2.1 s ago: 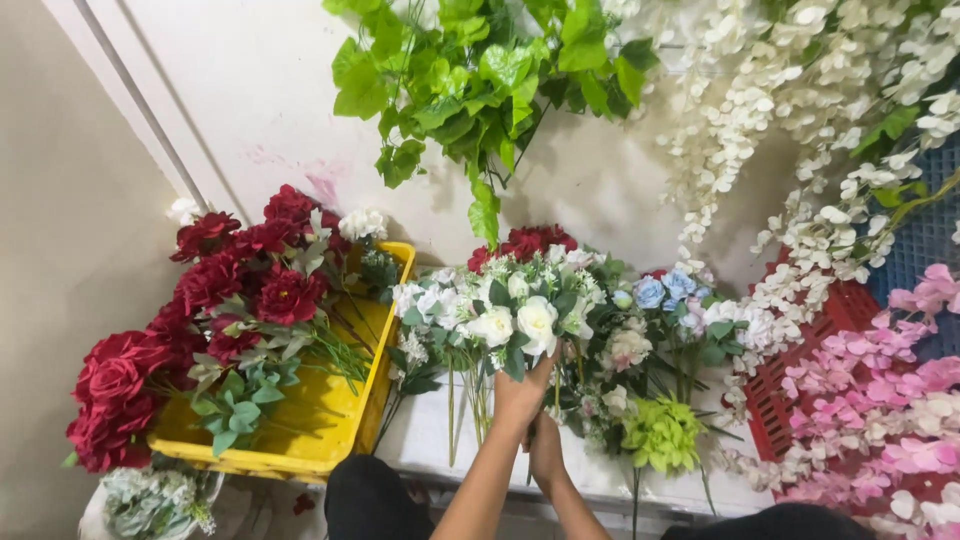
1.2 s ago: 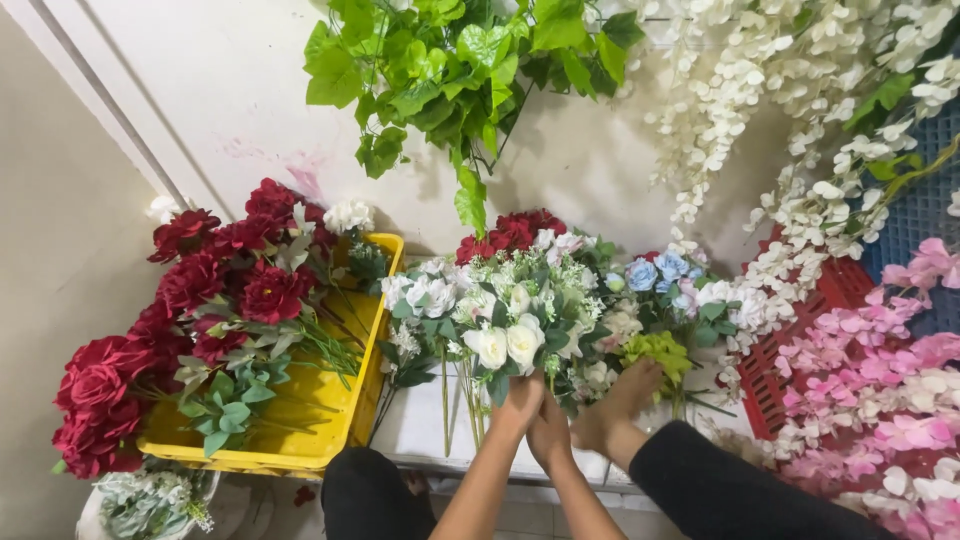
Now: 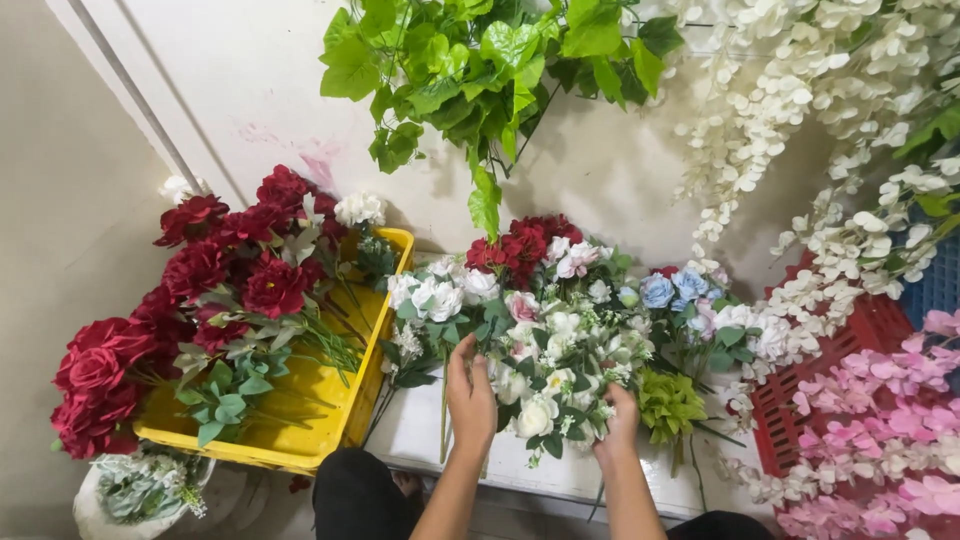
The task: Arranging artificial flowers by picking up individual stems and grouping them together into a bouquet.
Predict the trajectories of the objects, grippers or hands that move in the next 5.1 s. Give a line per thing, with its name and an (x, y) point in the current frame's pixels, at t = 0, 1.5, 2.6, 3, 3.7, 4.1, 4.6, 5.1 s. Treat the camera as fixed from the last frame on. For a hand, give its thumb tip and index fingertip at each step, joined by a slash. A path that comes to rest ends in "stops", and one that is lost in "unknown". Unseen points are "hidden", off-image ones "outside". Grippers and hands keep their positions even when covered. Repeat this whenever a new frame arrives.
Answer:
white rose bouquet: (555, 382) (522, 361) (522, 363) (523, 361) (531, 339) (540, 313) (538, 313) (531, 284)
left hand: (482, 364)/(476, 339) (522, 336)/(519, 311) (524, 356)/(518, 345) (538, 394)/(529, 340) (513, 293)/(505, 276) (514, 358)/(512, 356) (530, 367)/(530, 363) (515, 336)/(504, 326)
right hand: (613, 391)/(613, 393) (545, 352)/(545, 328) (536, 358)/(549, 354) (552, 348)/(547, 342) (523, 412)/(525, 408) (537, 359)/(530, 364) (533, 349)/(521, 355) (522, 335)/(523, 330)

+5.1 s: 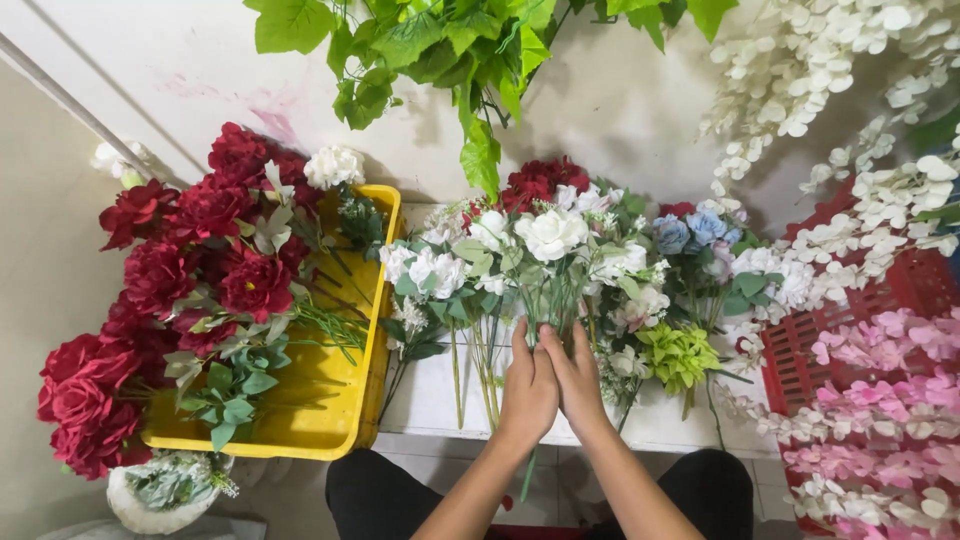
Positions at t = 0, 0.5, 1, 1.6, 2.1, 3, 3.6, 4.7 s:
white rose bouquet: (555, 273) (548, 260) (564, 256) (542, 258) (547, 258) (583, 399) (590, 425) (597, 420)
left hand: (540, 349)/(525, 326) (544, 322)/(519, 299) (559, 314)/(527, 282) (584, 333)/(571, 298) (580, 346)/(570, 314) outside/(608, 477) outside/(608, 496) (600, 521)/(604, 487)
right hand: (548, 339)/(546, 325) (548, 320)/(551, 308) (559, 319)/(561, 307) (567, 324)/(576, 310) (603, 378)/(607, 360) (578, 471)/(579, 444) (603, 510)/(604, 468) (597, 517)/(593, 469)

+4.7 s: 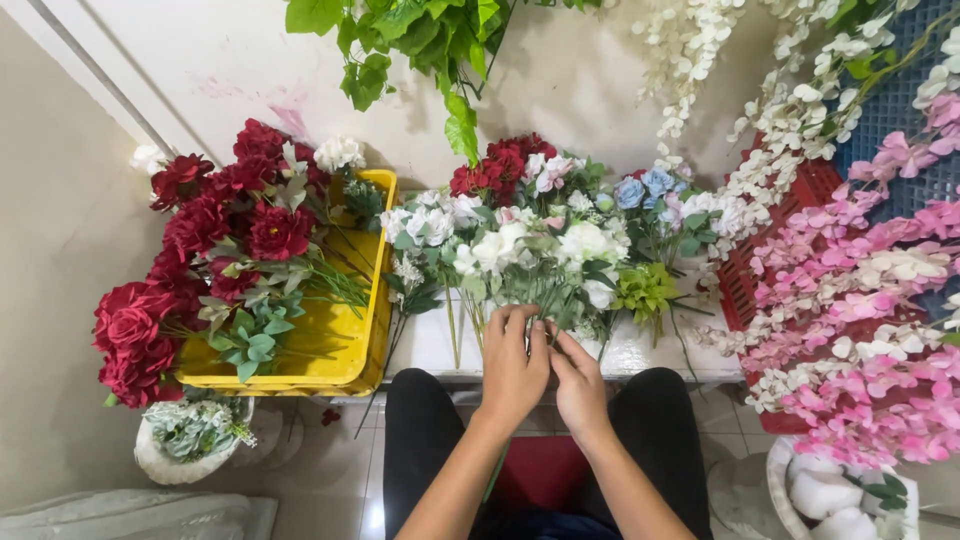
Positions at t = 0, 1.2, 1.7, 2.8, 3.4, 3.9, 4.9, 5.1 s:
white rose bouquet: (537, 270) (536, 296) (534, 282) (552, 268) (548, 257) (566, 252) (560, 231) (543, 229)
left hand: (540, 325)/(542, 305) (548, 337)/(550, 325) (544, 335)/(540, 318) (558, 352)/(554, 331) (527, 345)/(543, 319) (542, 353)/(540, 330) (531, 353)/(547, 331) (523, 352)/(537, 327)
right hand: (547, 351)/(544, 325) (561, 290)/(558, 294) (550, 311)/(546, 305) (562, 315)/(559, 313) (546, 327)/(546, 331) (577, 309)/(576, 306) (553, 316)/(578, 313) (551, 312)/(575, 308)

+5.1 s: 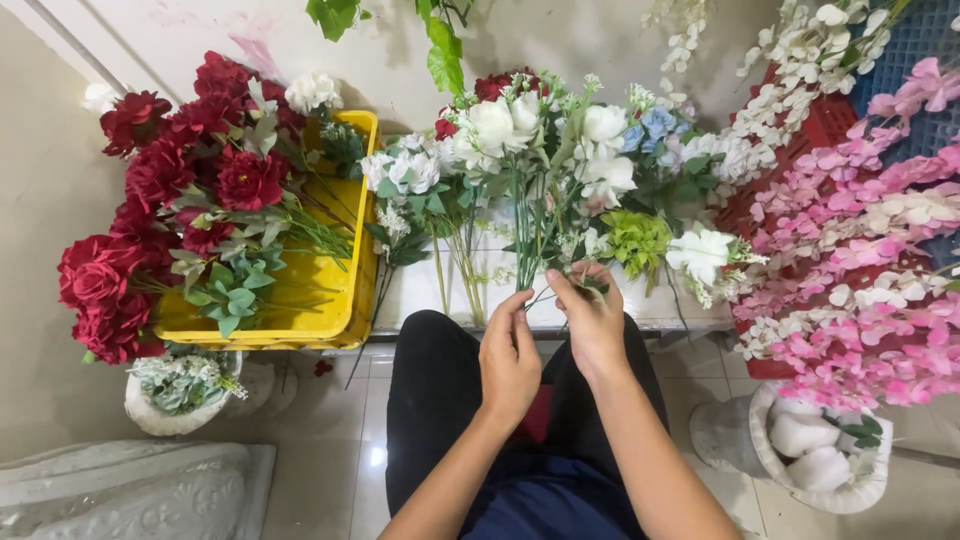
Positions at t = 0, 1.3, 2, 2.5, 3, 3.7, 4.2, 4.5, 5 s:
white rose bouquet: (543, 177) (543, 175) (571, 172) (560, 183) (537, 270) (536, 310) stops
left hand: (520, 315)/(535, 288) (510, 316)/(524, 292) (513, 315)/(520, 283) (521, 310)/(508, 274) (525, 284)/(524, 264) (531, 298)/(545, 289) (543, 308)/(554, 299) (544, 313)/(555, 300) (549, 321)/(558, 306)
right hand: (550, 271)/(577, 266) (548, 294)/(551, 294) (537, 305)/(540, 292) (541, 304)/(540, 299) (532, 338)/(530, 330) (567, 279)/(569, 320) (564, 254)/(567, 273) (570, 250)/(558, 269) (573, 251)/(565, 253)

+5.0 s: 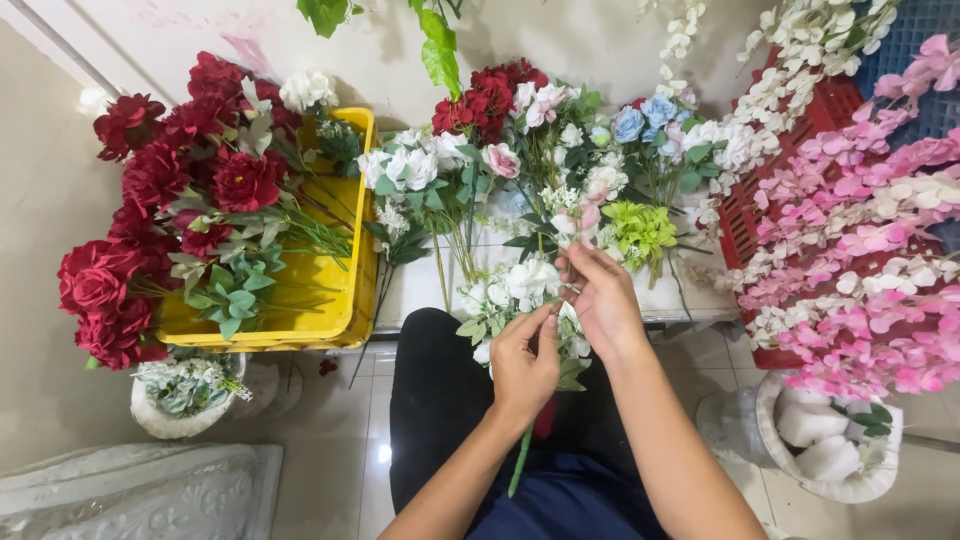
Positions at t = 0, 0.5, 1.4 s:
white rose bouquet: (533, 307) (539, 304) (553, 297)
left hand: (551, 319)/(560, 303) (544, 311)/(552, 305) (543, 292)/(544, 283)
right hand: (576, 246)/(568, 247) (549, 281)/(550, 287) (549, 293)/(542, 294)

